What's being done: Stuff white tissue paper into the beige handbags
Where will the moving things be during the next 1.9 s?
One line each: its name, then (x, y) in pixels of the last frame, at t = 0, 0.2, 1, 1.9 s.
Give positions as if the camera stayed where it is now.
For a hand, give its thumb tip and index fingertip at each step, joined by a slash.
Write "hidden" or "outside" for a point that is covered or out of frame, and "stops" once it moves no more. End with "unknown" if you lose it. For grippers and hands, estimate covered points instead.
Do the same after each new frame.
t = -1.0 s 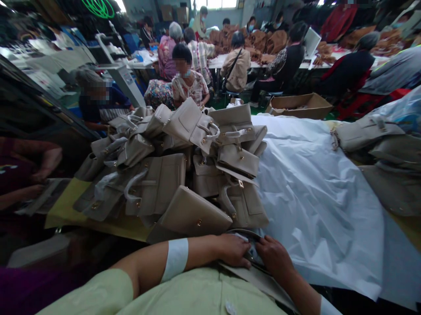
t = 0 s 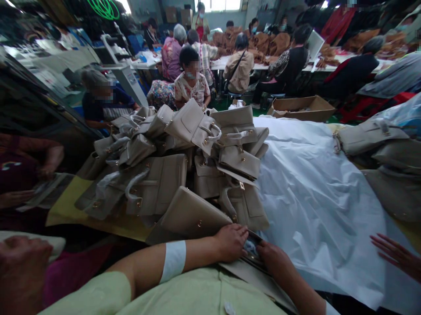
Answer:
left hand: (249, 256)/(249, 236) (249, 268)/(246, 247) (219, 252)/(236, 242) (228, 263)/(240, 244)
right hand: (265, 253)/(257, 257) (264, 250)/(256, 255) (280, 289)/(270, 261) (285, 272)/(263, 255)

